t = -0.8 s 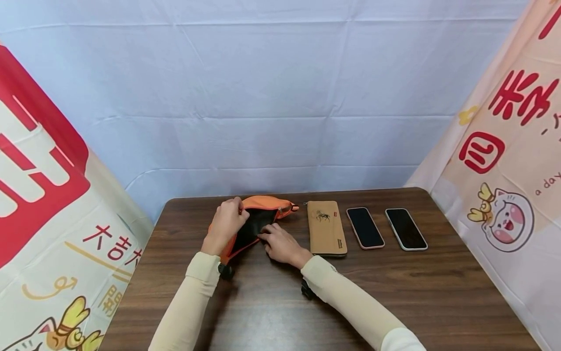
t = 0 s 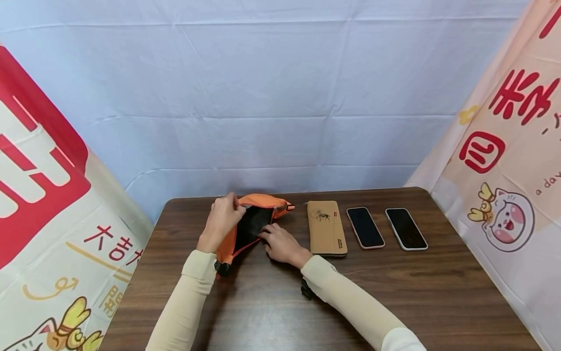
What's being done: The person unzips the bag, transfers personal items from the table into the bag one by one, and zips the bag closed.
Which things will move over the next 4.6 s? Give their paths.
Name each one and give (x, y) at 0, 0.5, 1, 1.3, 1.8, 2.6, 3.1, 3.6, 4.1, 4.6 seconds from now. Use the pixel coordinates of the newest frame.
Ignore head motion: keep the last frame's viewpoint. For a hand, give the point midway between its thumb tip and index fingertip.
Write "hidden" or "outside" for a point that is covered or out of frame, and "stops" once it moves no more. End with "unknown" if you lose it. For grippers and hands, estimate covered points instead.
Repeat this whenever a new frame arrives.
right hand: (268, 240) (269, 239) (273, 231) (279, 224) (287, 217) (298, 211) (307, 207) (316, 206) (325, 206) (329, 206)

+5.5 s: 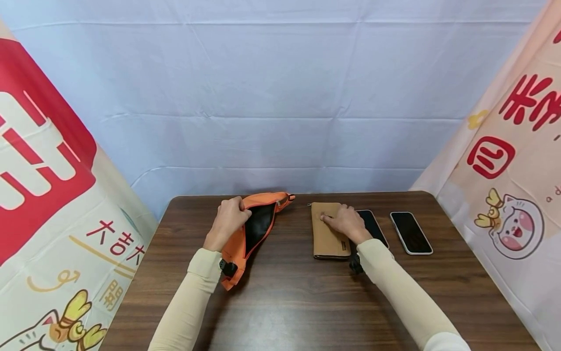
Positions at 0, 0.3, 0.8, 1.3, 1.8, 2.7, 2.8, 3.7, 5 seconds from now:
right hand: (339, 213) (338, 217) (337, 219) (334, 218) (335, 211) (333, 208) (334, 208) (336, 205) (334, 202)

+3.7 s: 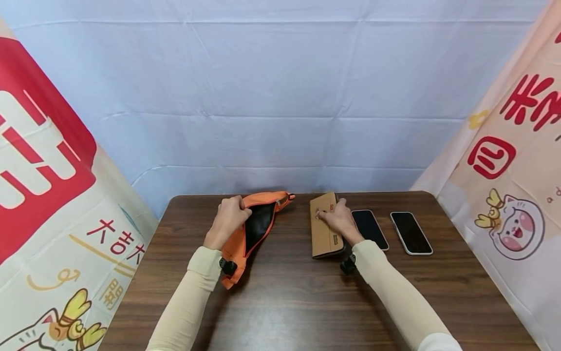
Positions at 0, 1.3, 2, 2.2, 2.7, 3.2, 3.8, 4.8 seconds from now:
tan long wallet: (326, 226) (324, 224) (321, 223) (319, 223) (316, 223) (312, 224) (305, 226) (297, 230)
right hand: (336, 205) (334, 202) (330, 200) (328, 200) (324, 200) (320, 200) (313, 201) (303, 206)

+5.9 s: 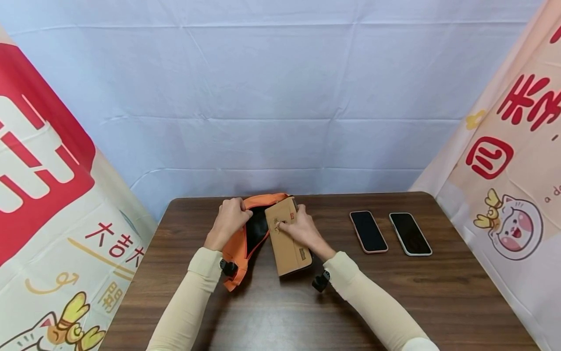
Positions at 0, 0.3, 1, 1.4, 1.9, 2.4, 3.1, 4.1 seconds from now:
tan long wallet: (288, 236) (286, 238) (283, 239) (281, 240) (278, 241) (276, 243) (274, 245) (271, 241)
right hand: (292, 216) (290, 216) (288, 218) (285, 221) (281, 222) (278, 224) (275, 227) (272, 228)

